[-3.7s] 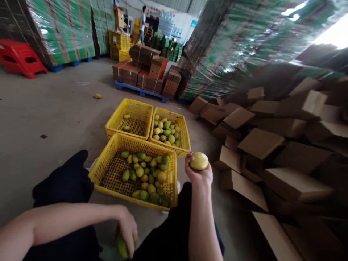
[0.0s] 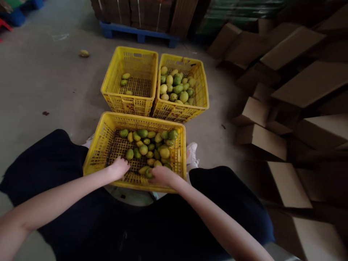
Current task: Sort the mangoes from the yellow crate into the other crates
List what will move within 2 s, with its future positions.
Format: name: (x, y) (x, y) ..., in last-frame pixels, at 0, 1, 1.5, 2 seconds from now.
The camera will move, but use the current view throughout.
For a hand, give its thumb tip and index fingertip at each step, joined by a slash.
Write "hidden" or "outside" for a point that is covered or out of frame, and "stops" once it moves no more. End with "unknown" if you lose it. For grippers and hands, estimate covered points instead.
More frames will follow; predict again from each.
yellow mango: (165, 152) (187, 139) (207, 128) (187, 129)
small green mango: (137, 153) (137, 153) (142, 149) (147, 144)
left hand: (123, 177)/(128, 170) (127, 161)/(127, 159) unknown
right hand: (152, 175)/(153, 174) (154, 154)/(154, 147) (203, 128)/(208, 123) (189, 123)/(185, 121)

